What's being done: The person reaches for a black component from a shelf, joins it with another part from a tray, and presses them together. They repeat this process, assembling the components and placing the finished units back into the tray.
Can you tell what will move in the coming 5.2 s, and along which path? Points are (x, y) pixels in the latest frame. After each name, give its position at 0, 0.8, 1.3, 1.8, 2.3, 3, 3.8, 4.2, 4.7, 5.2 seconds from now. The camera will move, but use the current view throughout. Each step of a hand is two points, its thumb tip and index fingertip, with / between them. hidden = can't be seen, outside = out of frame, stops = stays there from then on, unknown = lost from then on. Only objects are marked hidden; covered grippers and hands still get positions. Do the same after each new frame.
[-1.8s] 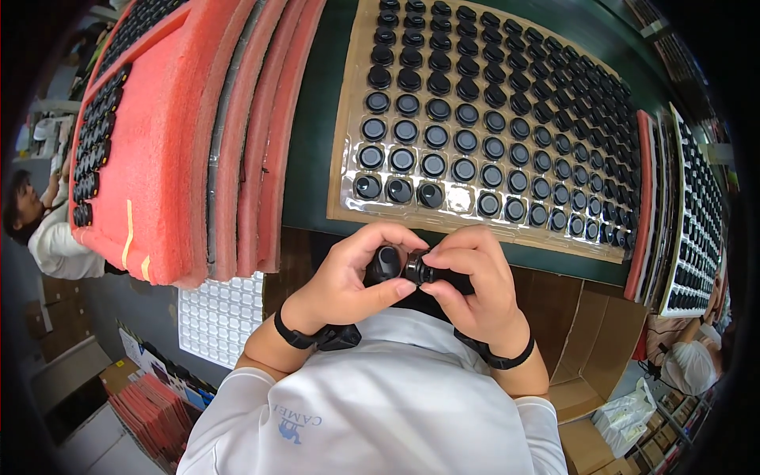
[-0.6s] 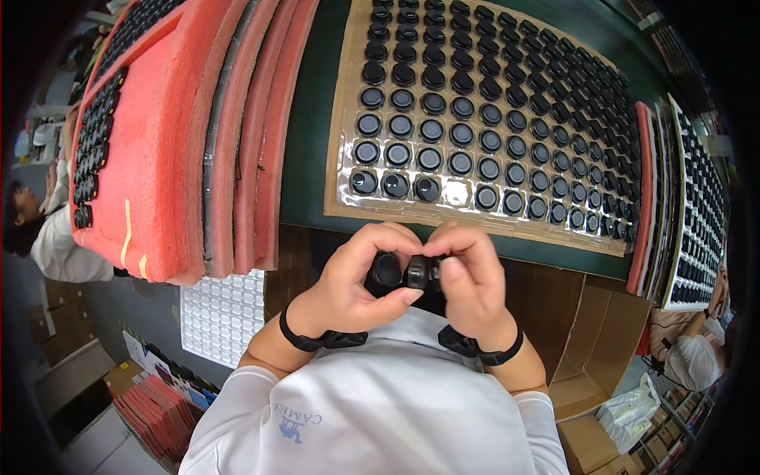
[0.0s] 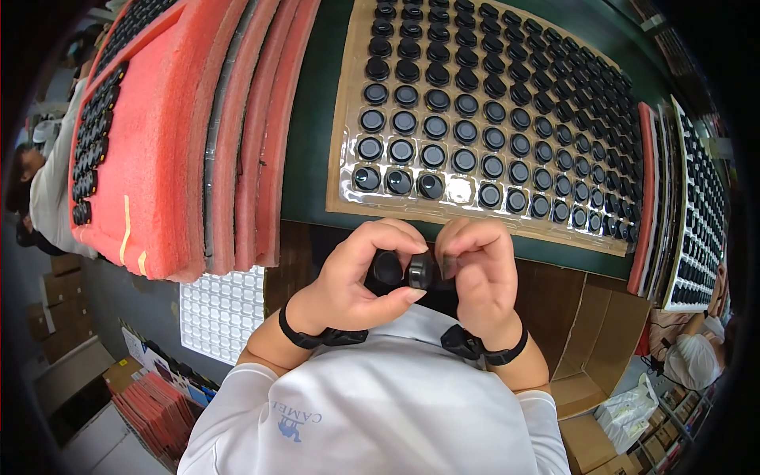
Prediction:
round black base: (418, 271) (414, 263) (463, 197) stops
oval black component: (448, 267) (430, 263) (470, 193) (463, 190) stops
round black base: (489, 196) (489, 196) (489, 196) (489, 196) (489, 196) (440, 253) (427, 250) (432, 267) (434, 265) (428, 263)
oval black component: (386, 267) (385, 258) (377, 241) (385, 240) (404, 248) (452, 252) (471, 248) (455, 269) (458, 266) (443, 263)
left hand: (416, 295)/(417, 248) (412, 288)/(411, 240) (381, 248)/(396, 214) (348, 247)/(398, 205) (392, 264)/(424, 204) (434, 273)/(433, 224) (419, 266)/(436, 229) (432, 287)/(433, 240) (432, 288)/(435, 240) (427, 284)/(430, 237)
right hand: (442, 277)/(443, 251) (425, 285)/(438, 247) (471, 209)/(480, 188) (455, 208)/(465, 188) (431, 257)/(435, 233) (455, 260)/(458, 232) (495, 238)/(461, 226) (454, 269)/(448, 247) (463, 265)/(452, 242) (440, 288)/(448, 240)

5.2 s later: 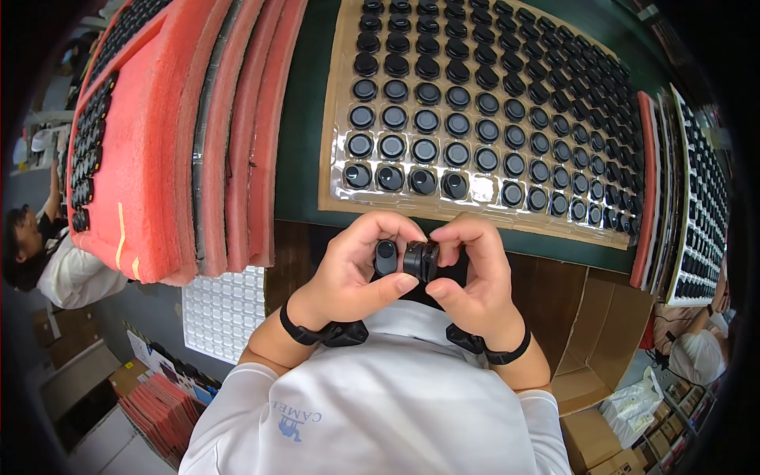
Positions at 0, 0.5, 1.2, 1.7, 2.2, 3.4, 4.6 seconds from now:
round black base: (414, 261) (415, 266) (485, 191) stops
oval black component: (431, 261) (426, 265) (493, 189) stops
round black base: (513, 194) (513, 194) (513, 194) (513, 194) (513, 194) (441, 251) (437, 266)
oval black component: (385, 256) (390, 254) (397, 251) (406, 247) (483, 226) (472, 253) (464, 268)
left hand: (414, 284)/(416, 234) (405, 253)/(424, 255) (384, 239)/(427, 222) (383, 248)/(426, 195) (402, 255)/(436, 202) (443, 267)/(453, 229) (440, 289)/(443, 242)
right hand: (427, 288)/(436, 238) (425, 282)/(428, 248) (494, 200)/(504, 184) (444, 249)/(456, 219) (479, 245)/(488, 212) (476, 254)/(469, 232) (471, 264)/(462, 243)

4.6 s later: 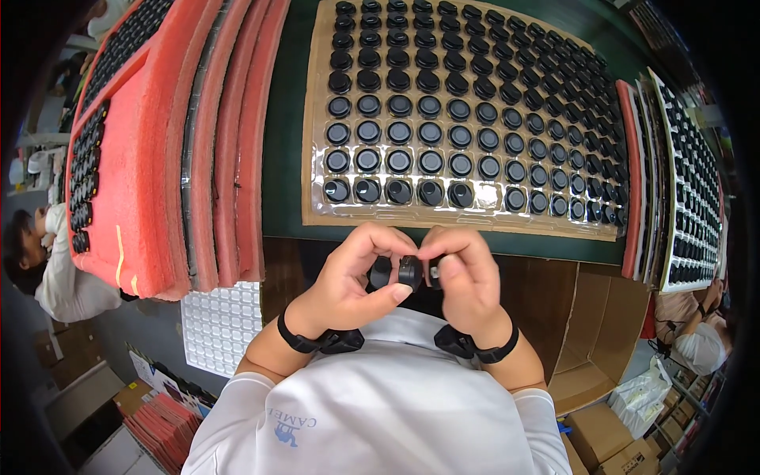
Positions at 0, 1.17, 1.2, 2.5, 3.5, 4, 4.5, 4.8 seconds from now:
round black base: (410, 273) (403, 274) (403, 274) (494, 196) stops
oval black component: (435, 273) (415, 272) (415, 272) (495, 193) stops
round black base: (514, 199) (514, 199) (514, 199) (514, 199) (514, 199) (514, 199) (514, 199) (443, 258)
oval black component: (380, 273) (385, 286) (385, 286) (411, 251) (446, 258) (496, 225) (528, 201) (473, 255)
left hand: (409, 295)/(408, 250) (395, 251)/(420, 222) (396, 250)/(422, 223) (393, 252)/(431, 184) (431, 272)/(433, 242) (432, 256)/(434, 222) (425, 248)/(433, 220) (449, 274)/(458, 237)
right hand: (436, 270)/(426, 250) (422, 277)/(416, 253) (423, 278)/(416, 254) (415, 271)/(425, 238) (448, 276)/(451, 242) (491, 239)/(496, 217) (532, 211)/(539, 196) (472, 263)/(475, 238)

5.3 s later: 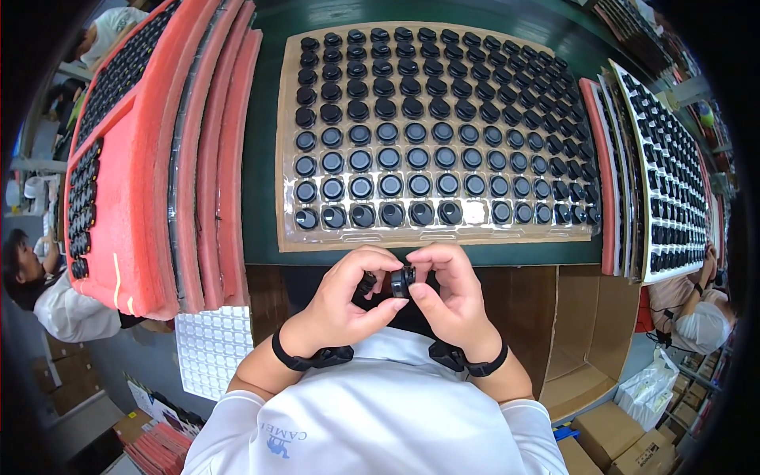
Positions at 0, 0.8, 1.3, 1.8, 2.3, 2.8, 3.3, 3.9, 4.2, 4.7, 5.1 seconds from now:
round black base: (399, 283) (387, 288) (393, 301) (391, 301) (385, 298) (426, 269) (479, 212) stops
oval black component: (410, 278) (425, 287) (412, 300) (418, 298) (401, 297) (435, 264) (485, 209) (477, 210) stops
round black base: (501, 213) (501, 213) (501, 213) (501, 213) (501, 213) (501, 213) (501, 213) (501, 213) (501, 213) (502, 212) (464, 258)
oval black component: (367, 284) (361, 286) (369, 296) (368, 297) (363, 295) (373, 274) (389, 272) (405, 276) (449, 253) (507, 208) (471, 254)
oval black component: hidden hidden hidden hidden hidden hidden hidden hidden (406, 276) (395, 281) (386, 284)
left hand: (399, 304)/(396, 265) (390, 308)/(385, 269) (396, 319)/(392, 281) (395, 320)/(391, 283) (389, 319)/(385, 280) (392, 293)/(396, 260) (390, 285)/(399, 253) (403, 285)/(403, 249) (408, 286)/(411, 256) (385, 284)/(407, 284) (404, 294)/(415, 276)
right hand: (411, 289)/(410, 265) (434, 284)/(423, 265) (410, 296)/(413, 280) (415, 296)/(417, 276) (403, 312)/(408, 276) (439, 275)/(444, 253) (484, 218)/(493, 205) (437, 270)/(438, 253) (448, 264)/(449, 247) (504, 216)/(512, 202) (473, 261)/(478, 242)

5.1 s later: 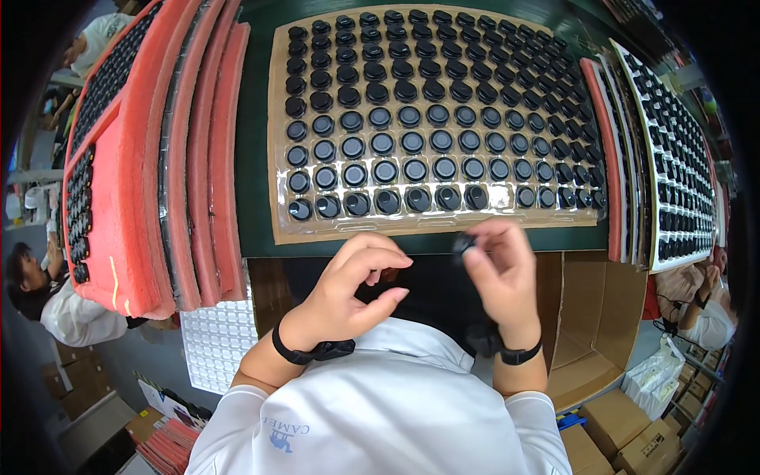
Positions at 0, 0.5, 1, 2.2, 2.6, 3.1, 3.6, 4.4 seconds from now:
round black base: (462, 247) (396, 289) (384, 286) (385, 296) (379, 292) (361, 281) (359, 274) (355, 264)
oval black component: (468, 243) (408, 286) (423, 276) (396, 296) (393, 285) (404, 304) (375, 326) (382, 307)
oval black component: (377, 277) (364, 283) (363, 277) (366, 287) (362, 285) (353, 285) (344, 286) hidden
left hand: (397, 287)/(407, 268) (400, 312)/(394, 270) (382, 302)/(385, 261) (388, 315)/(382, 278) (384, 312)/(378, 275) (340, 280)/(380, 262) (341, 257)/(384, 254) (352, 274)/(378, 247)
right hand: (470, 250)/(475, 231) (409, 296)/(410, 266) (446, 258)/(418, 256) (407, 287)/(406, 273) (400, 285)/(401, 269) (409, 314)/(404, 274) (372, 343)/(379, 310) (376, 320)/(383, 287)

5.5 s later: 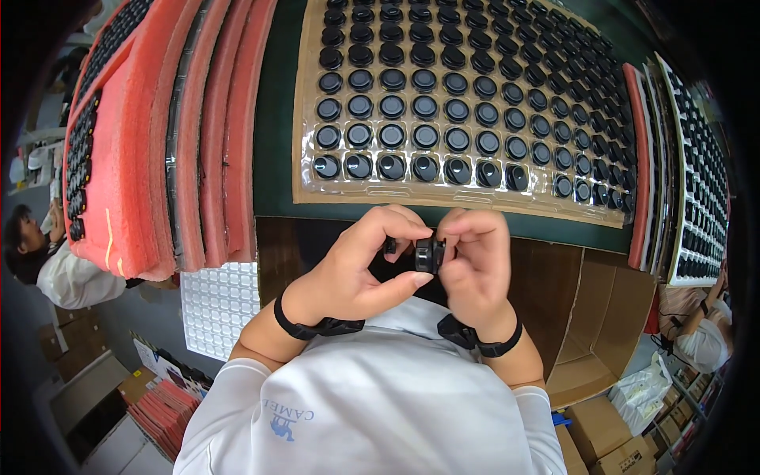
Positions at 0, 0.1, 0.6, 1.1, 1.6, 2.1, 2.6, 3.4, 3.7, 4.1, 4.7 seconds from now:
round black base: (424, 255) (421, 261) (420, 264) (421, 257) (525, 187) (544, 182) (550, 181) stops
oval black component: (439, 254) (440, 257) (441, 262) (437, 256) (533, 186) (549, 180) stops
round black base: (563, 186) (563, 186) (563, 186) (563, 186) (563, 186) (563, 186) (563, 186) (565, 185) (543, 203) (434, 255) (424, 252)
oval black component: (389, 246) (388, 247) (387, 249) (386, 244) (406, 231) (427, 232) (450, 233) (573, 181) (556, 200) (456, 256) (471, 256)
left hand: (419, 282)/(423, 237) (419, 283)/(422, 236) (418, 290)/(422, 240) (416, 281)/(420, 233) (417, 248)/(429, 221) (418, 212)/(444, 215) (421, 205)/(455, 197) (409, 222)/(437, 211) (429, 248)/(443, 212) (437, 278)/(451, 231) (428, 278)/(435, 231)
right hand: (443, 255)/(445, 230) (442, 255)/(443, 230) (443, 263)/(441, 226) (427, 275)/(441, 241) (528, 201)/(543, 186) (550, 186)/(560, 177) (465, 242)/(472, 220) (576, 187)/(584, 175) (557, 212)/(568, 196) (458, 271)/(464, 243) (479, 257)/(469, 232)

